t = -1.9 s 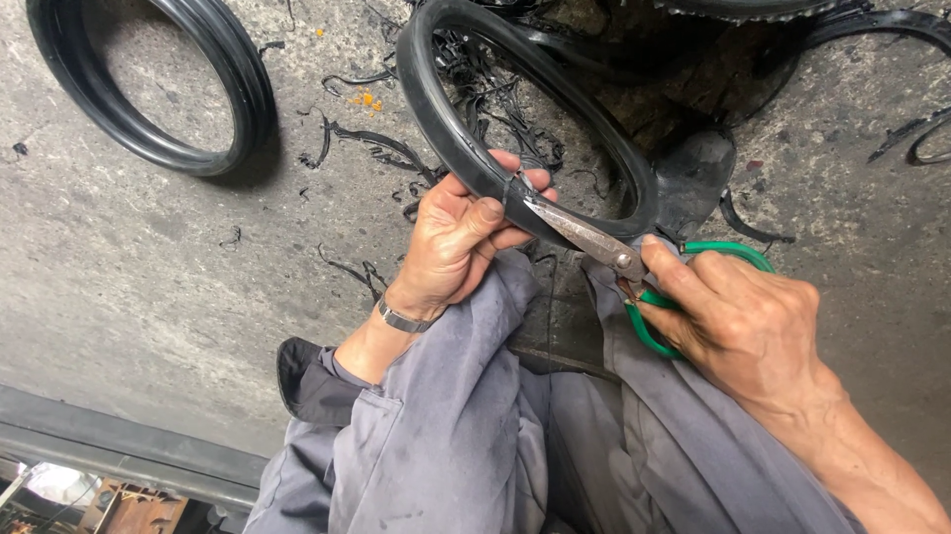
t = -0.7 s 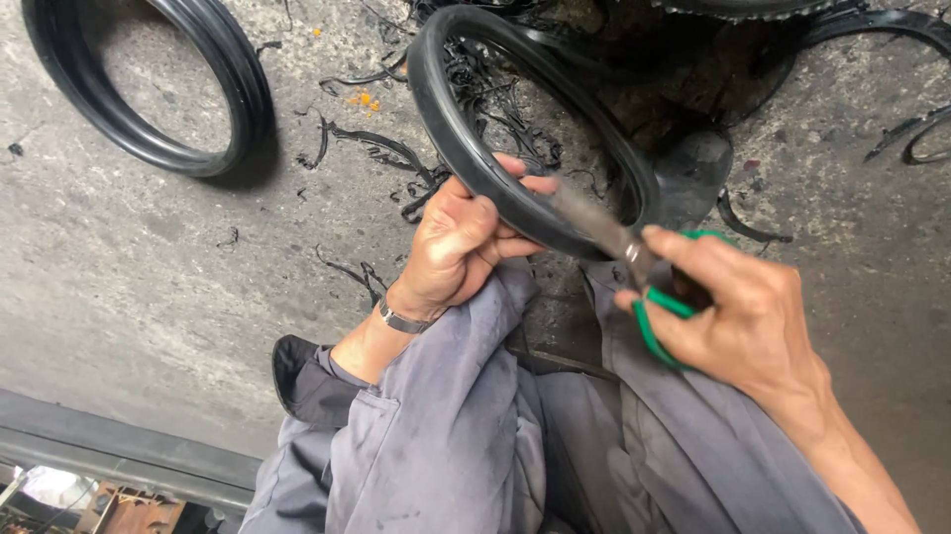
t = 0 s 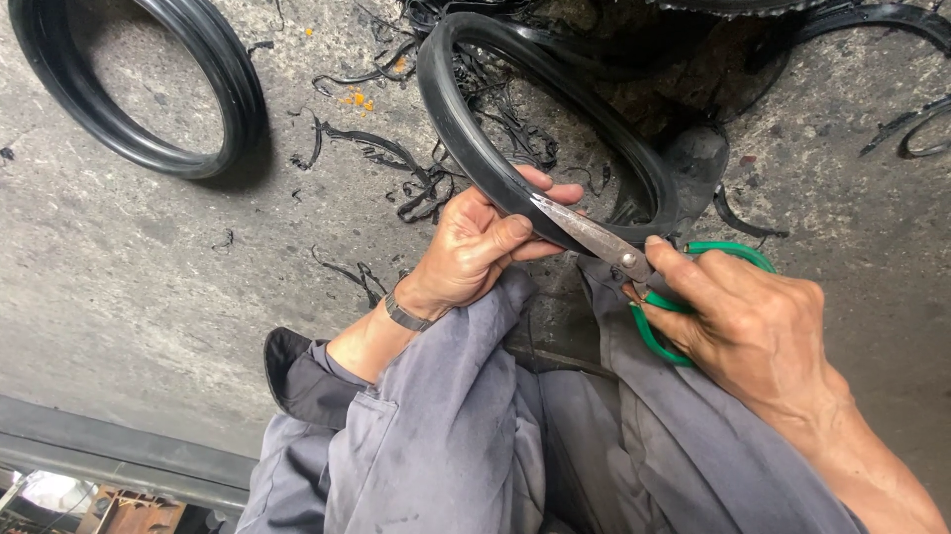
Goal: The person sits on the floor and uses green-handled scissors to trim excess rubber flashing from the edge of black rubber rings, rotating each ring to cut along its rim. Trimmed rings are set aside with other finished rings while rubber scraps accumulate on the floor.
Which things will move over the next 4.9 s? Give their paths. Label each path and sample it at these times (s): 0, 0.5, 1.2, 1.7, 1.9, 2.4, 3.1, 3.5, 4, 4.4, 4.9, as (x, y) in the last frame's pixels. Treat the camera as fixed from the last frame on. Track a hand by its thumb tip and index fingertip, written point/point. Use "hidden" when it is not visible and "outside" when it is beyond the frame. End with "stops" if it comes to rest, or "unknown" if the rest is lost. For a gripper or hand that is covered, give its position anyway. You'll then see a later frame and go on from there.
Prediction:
green-handled scissors: (639, 267) (631, 263) (648, 264) (649, 275) (647, 276) (636, 267) (643, 243) (655, 276) (651, 278) (637, 263) (655, 272)
black rubber ring: (545, 135) (550, 134) (554, 145) (562, 148) (562, 149) (565, 146) (566, 158) (559, 148) (559, 150) (557, 146) (565, 150)
left hand: (525, 220)/(545, 177) (538, 222)/(557, 181) (499, 209)/(526, 164) (518, 221)/(547, 186) (521, 225)/(549, 188) (532, 228)/(555, 190) (512, 228)/(532, 169) (490, 205)/(516, 170) (499, 212)/(522, 175) (499, 205)/(520, 167) (512, 219)/(531, 183)
right hand: (640, 308)/(653, 243) (638, 310)/(643, 240) (634, 296)/(667, 233) (640, 314)/(660, 247) (642, 313)/(658, 246) (644, 313)/(648, 245) (620, 282)/(655, 215) (650, 314)/(670, 246) (658, 322)/(666, 250) (644, 302)/(650, 236) (646, 313)/(669, 245)

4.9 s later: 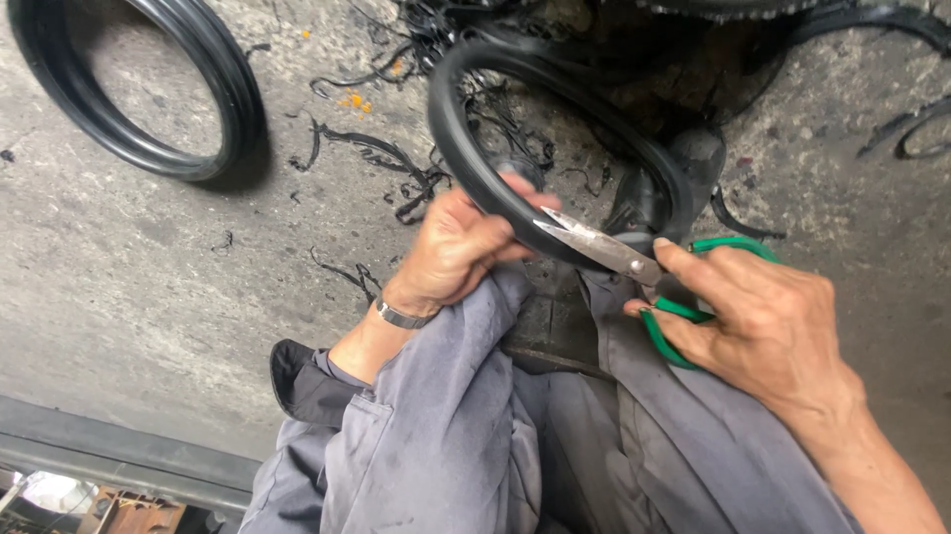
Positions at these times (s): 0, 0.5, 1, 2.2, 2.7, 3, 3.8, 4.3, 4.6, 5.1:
green-handled scissors: (648, 273) (635, 268) (636, 270) (639, 275) (627, 274) (628, 288) (627, 282) (638, 264) (652, 230) (645, 204)
black rubber ring: (559, 153) (485, 189) (456, 183) (496, 174) (509, 172) (482, 201) (483, 173) (445, 191) (440, 175) (431, 162)
left hand: (506, 221)/(526, 185) (385, 167)/(428, 136) (451, 255)/(471, 186) (499, 254)/(497, 190) (533, 265)/(538, 211) (439, 208)/(482, 143) (520, 267)/(531, 217) (374, 198)/(410, 184) (375, 174)/(385, 163) (365, 173)/(361, 156)
right hand: (639, 314)/(661, 247) (637, 309)/(646, 250) (626, 296)/(642, 242) (620, 304)/(642, 239) (623, 315)/(636, 249) (631, 326)/(634, 261) (633, 320)/(640, 254) (627, 299)/(643, 242) (634, 259)/(665, 210) (625, 232)/(655, 186)

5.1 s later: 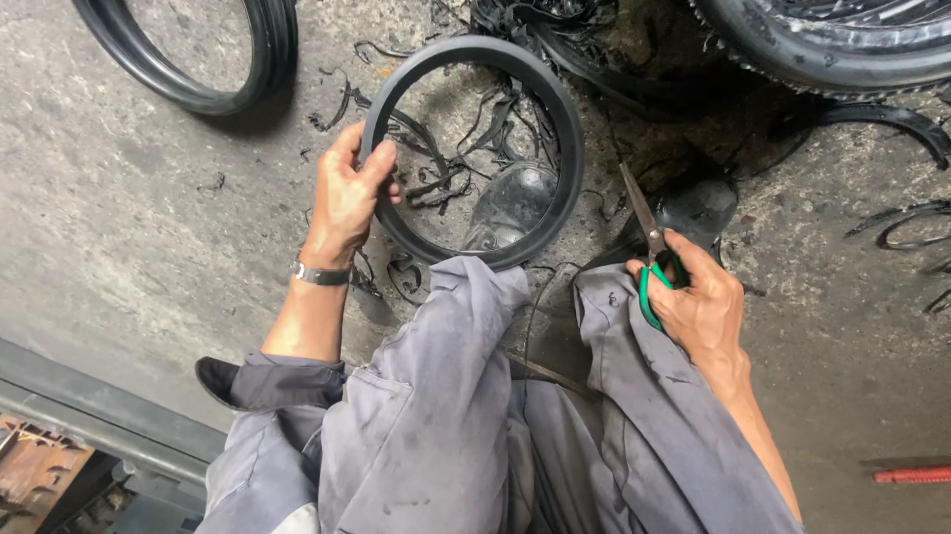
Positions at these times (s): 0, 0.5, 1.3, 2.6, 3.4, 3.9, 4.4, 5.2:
green-handled scissors: (655, 243) (667, 234) (677, 239) (660, 239) (671, 255) (678, 262) (685, 264) (674, 317)
black rubber ring: (471, 153) (481, 154) outside (90, 15) (125, 32) stops
black rubber ring: hidden hidden hidden hidden hidden outside (543, 234) (542, 154)
left hand: (394, 145)/(390, 126) (394, 172)/(411, 138) (105, 112)/(38, 78) (240, 46)/(198, 28) outside outside (300, 269)/(427, 181) (509, 135)/(576, 114)
right hand: (631, 265)/(669, 229) (643, 252)/(675, 224) (651, 257)/(685, 227) (636, 262)/(669, 234) (644, 274)/(682, 240) (649, 281)/(687, 251) (654, 285)/(693, 260) (649, 342)/(701, 299)

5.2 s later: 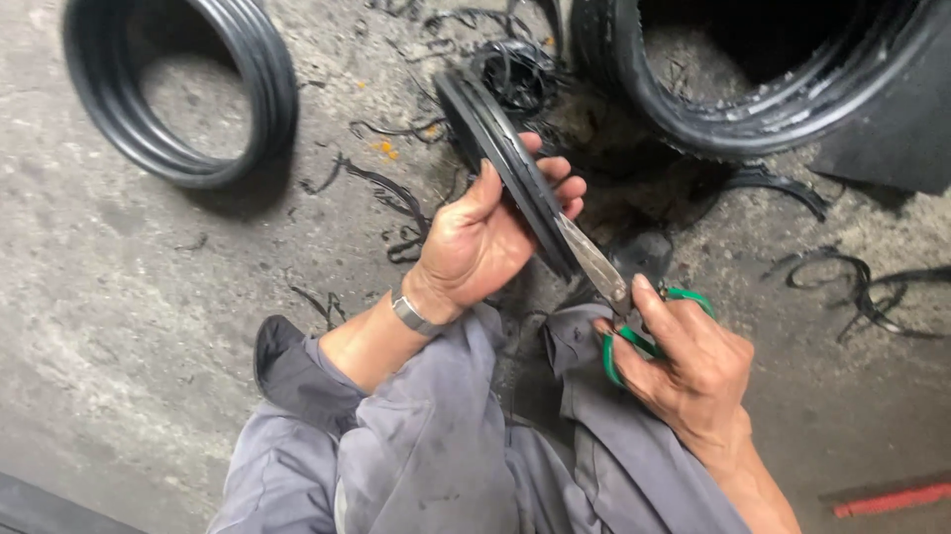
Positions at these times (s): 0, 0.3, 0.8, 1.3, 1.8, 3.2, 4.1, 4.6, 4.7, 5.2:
green-handled scissors: (621, 300) (623, 293) (627, 285) (625, 287) (630, 288) (642, 293) (633, 295) stops
black rubber ring: (508, 174) (509, 166) (517, 165) (519, 169) (530, 175) (543, 181) (531, 152) (527, 153) (528, 154) (533, 159)
left hand: (482, 159)/(532, 143) (504, 172)/(547, 153) (529, 189)/(569, 161) (536, 203)/(576, 181) (551, 218)/(591, 201) (518, 169)/(564, 137) (490, 138)/(533, 122) (503, 149)/(541, 131) (506, 152)/(542, 134) (520, 166)/(555, 146)

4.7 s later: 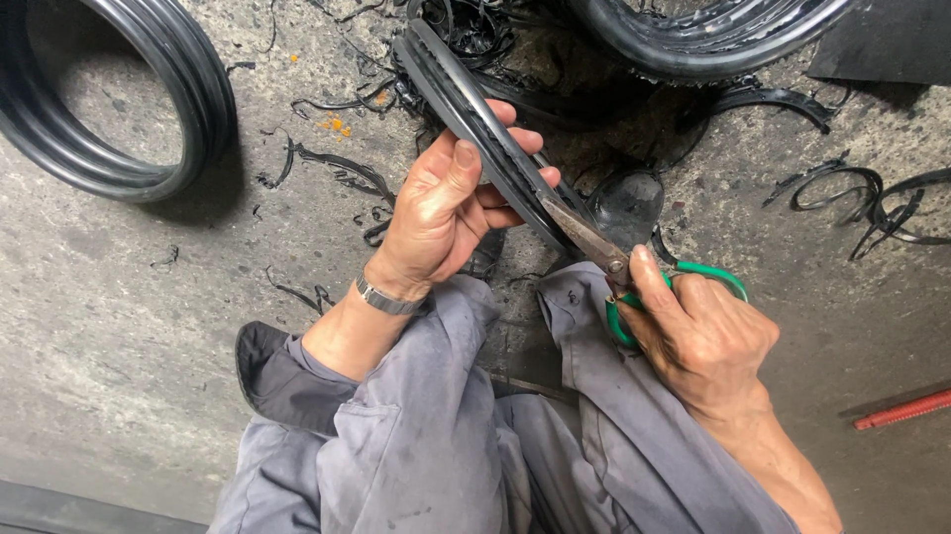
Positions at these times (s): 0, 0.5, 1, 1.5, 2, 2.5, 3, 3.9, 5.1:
green-handled scissors: (626, 274) (626, 268) (625, 268) (624, 264) (622, 260) (621, 251) (661, 261) (656, 273) (641, 260)
black rubber ring: (490, 139) (497, 144) (500, 147) (509, 149) (518, 155) (527, 166) (520, 123) (519, 126) (516, 131)
left hand: (463, 143)/(504, 111) (482, 156)/(521, 122) (502, 176)/(537, 139) (525, 191)/(556, 158) (552, 215)/(578, 183) (557, 237)/(577, 224) (463, 97)/(513, 70) (508, 155)/(539, 97) (533, 172)/(564, 130)
right hand: (617, 309)/(635, 253) (617, 303)/(638, 246) (616, 304)/(637, 244) (615, 306)/(637, 242) (617, 303)/(637, 241) (612, 278)/(636, 228) (652, 281)/(679, 231) (632, 297)/(671, 249) (628, 297)/(657, 236)

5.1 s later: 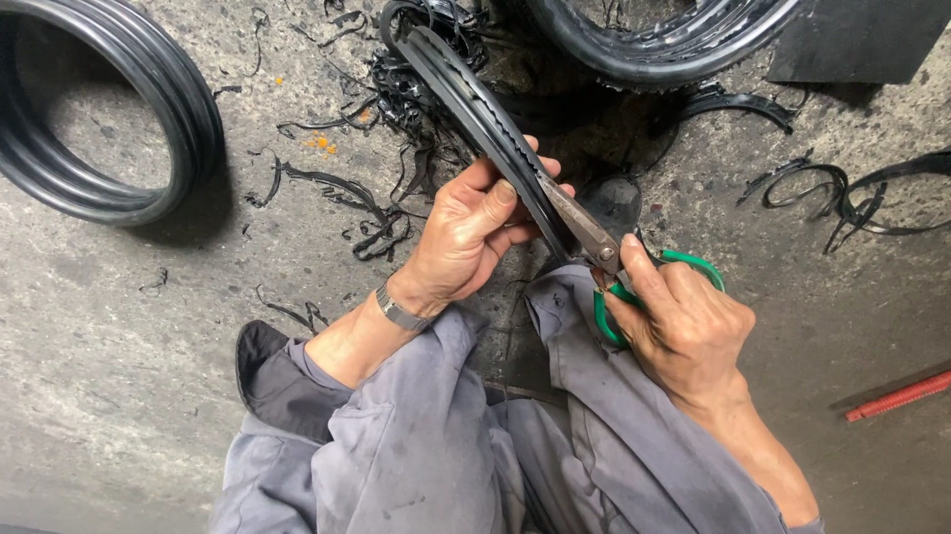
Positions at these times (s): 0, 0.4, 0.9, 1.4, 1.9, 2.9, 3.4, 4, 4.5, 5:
black rubber ring: (487, 145) (491, 148) (504, 161) (506, 173) (514, 184) (473, 152) (475, 150) (476, 155) (492, 159) (499, 165)
left hand: (505, 183)/(532, 143) (517, 194)/(543, 156) (544, 238)/(564, 221) (552, 266)/(573, 250) (564, 287)/(581, 276) (455, 159)/(482, 125) (466, 166)/(492, 127) (485, 179)/(511, 139) (517, 202)/(539, 165) (536, 225)/(555, 191)
right hand: (605, 299)/(626, 238) (605, 306)/(627, 241) (603, 301)/(622, 241) (600, 304)/(618, 247) (598, 294)/(619, 245) (610, 318)/(626, 258) (604, 312)/(623, 250) (603, 308)/(620, 244) stops

